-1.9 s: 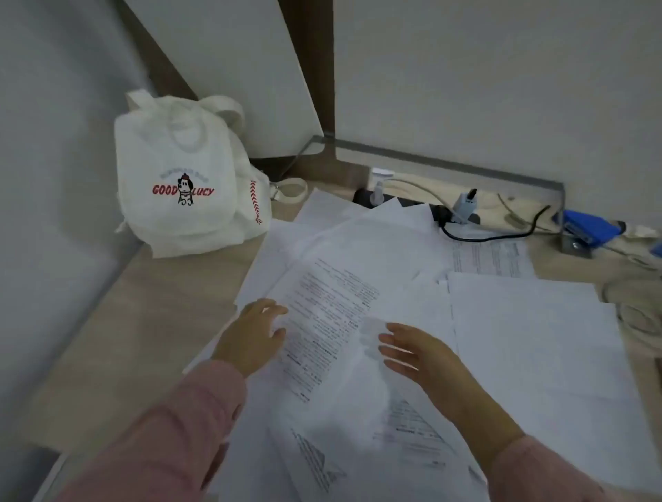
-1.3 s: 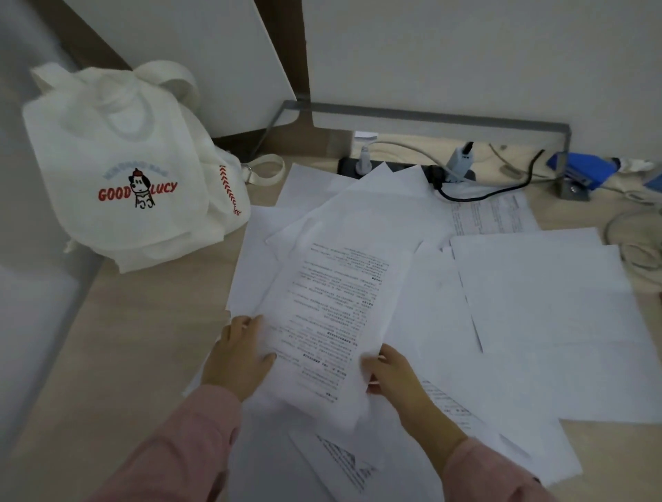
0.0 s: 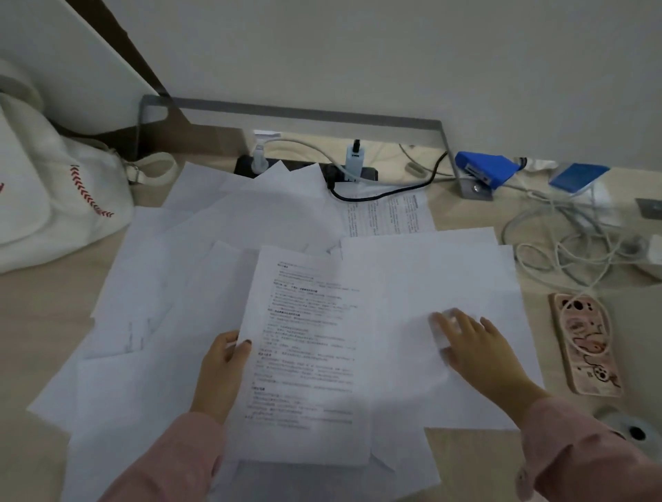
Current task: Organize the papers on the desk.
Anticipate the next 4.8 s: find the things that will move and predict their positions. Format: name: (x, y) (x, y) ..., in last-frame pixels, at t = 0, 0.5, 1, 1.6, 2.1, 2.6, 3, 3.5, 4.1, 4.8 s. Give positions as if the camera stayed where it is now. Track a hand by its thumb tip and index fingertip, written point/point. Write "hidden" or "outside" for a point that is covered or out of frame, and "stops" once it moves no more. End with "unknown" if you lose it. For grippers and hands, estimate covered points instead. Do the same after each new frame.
printed sheet with dense text: (305, 357) (285, 348) (267, 361) hidden hidden hidden hidden hidden hidden hidden
printed sheet with math exercises: (434, 311) (441, 268) (380, 342) (312, 358) (297, 354) (301, 354) (320, 368) (286, 380) hidden hidden
printed sheet with text boxes: hidden hidden hidden (392, 429) (395, 373) (463, 328) (388, 298) (355, 340) (324, 344) (315, 348)
printed sheet with text boxes: hidden (477, 342) (477, 342) (477, 342) (477, 342) (477, 342) (477, 342) (477, 342) (477, 342) (448, 347)
left hand: (249, 340)/(252, 332) (223, 347)/(228, 336) (238, 357)/(247, 349) (259, 362)/(263, 351) (250, 364)/(253, 353) (260, 364)/(264, 353) (279, 368)/(284, 356) (298, 359)/(297, 352) (279, 370)/(282, 352) (270, 373)/(274, 364)
right hand: (457, 368)/(445, 325) (465, 284)/(459, 298) (452, 337)/(429, 332) (394, 355)/(396, 342) (427, 363)/(429, 360) (549, 339)/(532, 351) (451, 378)/(430, 335) (377, 436)/(366, 395) (489, 387)/(519, 370) (458, 366)/(468, 358)

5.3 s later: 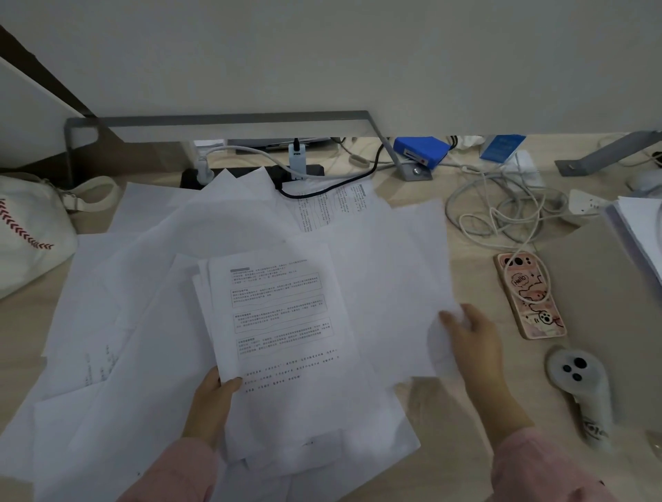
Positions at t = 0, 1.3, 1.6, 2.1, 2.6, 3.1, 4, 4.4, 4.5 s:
printed sheet with text boxes: (288, 340) (264, 418) (263, 418) (249, 352) (249, 346) (246, 347) (256, 312) (246, 323) (238, 311)
printed sheet with text boxes: (388, 300) (287, 339) (295, 337) (398, 252) (334, 325) (323, 339) (342, 402) (310, 371) (286, 363)
printed sheet with text boxes: (429, 243) (393, 377) (393, 380) (326, 341) (308, 430) hidden hidden hidden hidden
left hand: (243, 379)/(242, 361) (256, 368)/(261, 369) (254, 368)/(259, 370) (251, 373)/(259, 365) (257, 358)/(261, 355) (255, 380)/(260, 359) (204, 390)/(214, 356) (221, 360)/(231, 352) (234, 356)/(236, 350)
right hand: (443, 311)/(441, 314) (388, 339)/(403, 316) (395, 340)/(407, 337) (479, 312)/(487, 320) (417, 368)/(415, 365) (400, 398)/(392, 404) (428, 347)/(426, 354) (332, 270)/(325, 264) (309, 262)/(298, 258)

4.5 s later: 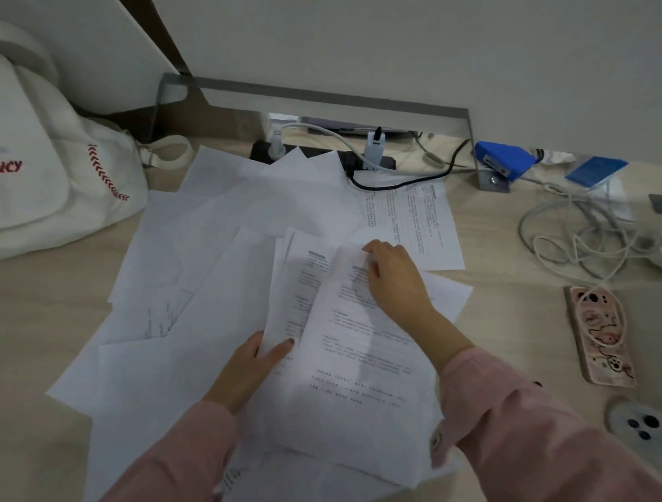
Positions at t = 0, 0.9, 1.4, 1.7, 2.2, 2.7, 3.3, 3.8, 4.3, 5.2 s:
printed sheet with text boxes: (357, 362) (362, 239) (383, 279) (402, 292) (513, 389) (500, 370) stops
printed sheet with text boxes: hidden hidden hidden hidden (373, 291) (373, 291) (362, 294) (342, 303) (437, 248) (307, 351)
printed sheet with text boxes: (217, 311) (217, 311) (217, 311) (217, 311) (217, 311) (217, 311) (217, 311) (218, 324) (246, 326) (197, 314)
left hand: (292, 341)/(290, 333) (282, 284)/(287, 258) (307, 282)/(307, 265) (320, 309)/(327, 285) (432, 365)/(444, 366) (416, 351)/(418, 328) (304, 374)/(277, 321) (263, 352)/(267, 320) (232, 331)/(250, 328) (206, 360)/(217, 345)
right hand: (378, 260)/(366, 253) (429, 285)/(425, 258) (447, 294)/(444, 270) (450, 314)/(441, 303) (553, 379)/(542, 369) (547, 368)/(553, 344) (402, 322)/(425, 307) (400, 319)/(403, 309) (524, 291)/(522, 274) (407, 309)/(398, 296)

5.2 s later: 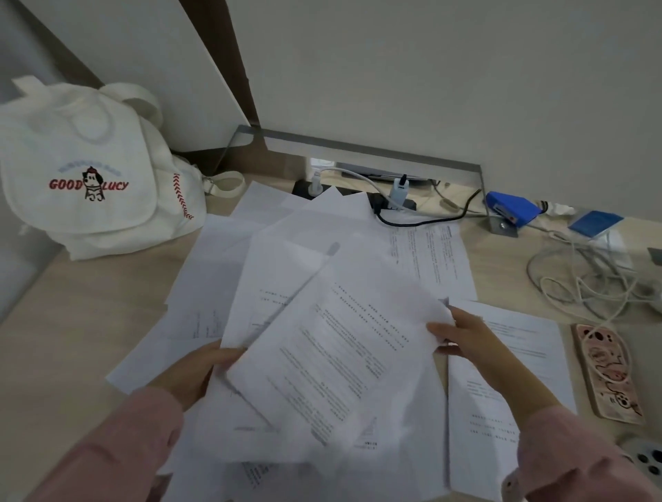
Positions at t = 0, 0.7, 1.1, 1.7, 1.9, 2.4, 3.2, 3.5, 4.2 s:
printed sheet with text boxes: (341, 352) (284, 361) (284, 340) (314, 268) (294, 289) (273, 360) (261, 317) (252, 321) (252, 349)
printed sheet with bold headings: (351, 408) (351, 408) (351, 408) (351, 408) (351, 408) (351, 363) (393, 310) (382, 257) (343, 305)
left hand: (256, 353)/(262, 343) (274, 326)/(285, 316) (283, 292)/(283, 308) (279, 309)/(276, 295) (259, 323)/(258, 305) (239, 392)/(235, 378) (224, 360)/(222, 347) (220, 347)/(218, 337) (242, 365)/(244, 353)
right hand: (428, 325)/(419, 314) (325, 301)/(319, 246) (325, 297)/(322, 279) (376, 295)/(368, 288) (395, 330)/(395, 325) (367, 368)/(377, 370) (447, 262)/(438, 263) (480, 256)/(470, 257) (303, 386)/(300, 387)

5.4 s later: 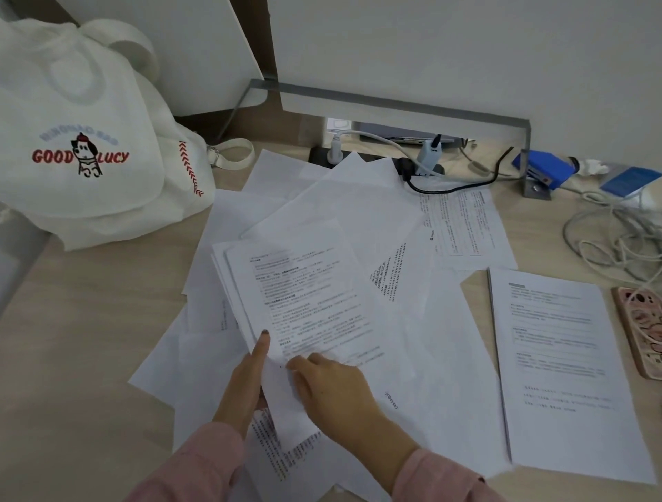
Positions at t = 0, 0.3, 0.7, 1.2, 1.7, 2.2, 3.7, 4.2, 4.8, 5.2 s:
printed sheet with bold headings: (310, 316) (303, 326) (275, 325) (275, 324) (288, 317) (289, 349) hidden hidden hidden hidden
printed sheet with tables: (346, 207) (346, 207) (346, 207) (338, 212) (429, 201) (341, 284) (296, 321) (255, 323) (251, 316) (256, 317)
printed sheet with dense paragraphs: (290, 450) (290, 450) (290, 450) (290, 450) (290, 450) (290, 450) (337, 415) (339, 400) (407, 283) (412, 246)
left hand: (272, 326)/(288, 343) (258, 344)/(265, 334) (227, 351)/(231, 341) (227, 354)/(232, 343) (240, 343)/(242, 330) (269, 355)/(267, 341) (252, 348)/(249, 328) (206, 360)/(202, 339) (206, 355)/(200, 337) (218, 355)/(212, 338)
right hand: (292, 372)/(289, 368) (355, 298)/(347, 292) (383, 266)/(381, 269) (354, 254)/(361, 257) (457, 190)/(450, 197) (328, 341)/(328, 337) (397, 344)/(396, 331) (392, 344)/(392, 355) (517, 280)/(504, 271) (518, 288)/(516, 264)

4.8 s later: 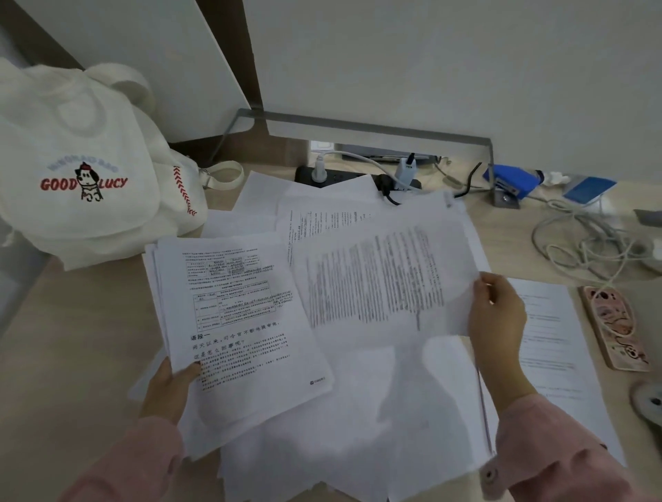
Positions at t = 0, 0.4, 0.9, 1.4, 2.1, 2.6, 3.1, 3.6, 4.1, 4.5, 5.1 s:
printed sheet with tables: (243, 326) (248, 326) (248, 331) hidden hidden (222, 274) (257, 355) hidden hidden hidden hidden
printed sheet with dense paragraphs: (378, 285) (380, 252) (331, 253) (264, 332) (253, 330) (278, 293) (277, 278) (255, 309) (257, 316) (258, 315) (261, 323)
printed sheet with dense paragraphs: (331, 217) (331, 217) (331, 217) (331, 217) (331, 217) (331, 217) (331, 217) (331, 217) (331, 217) (340, 226) (351, 204)
left hand: (201, 364)/(195, 348) (212, 364)/(206, 348) (197, 348)/(199, 330) (218, 356)/(219, 333) (210, 347)/(217, 346) (212, 347)/(222, 344) (212, 354)/(219, 346) (244, 350)/(237, 335) (227, 357)/(225, 343) (228, 356)/(226, 343) (245, 361)/(239, 344)
right hand: (483, 281)/(472, 274) (483, 288)/(481, 267) (451, 173)/(427, 172) (325, 213)/(319, 219) (312, 232)/(303, 234) (357, 213)/(347, 211) (362, 316)/(362, 314) (294, 388)/(291, 403) (418, 267)/(436, 262) (431, 236)/(428, 236) (441, 274)/(443, 275)

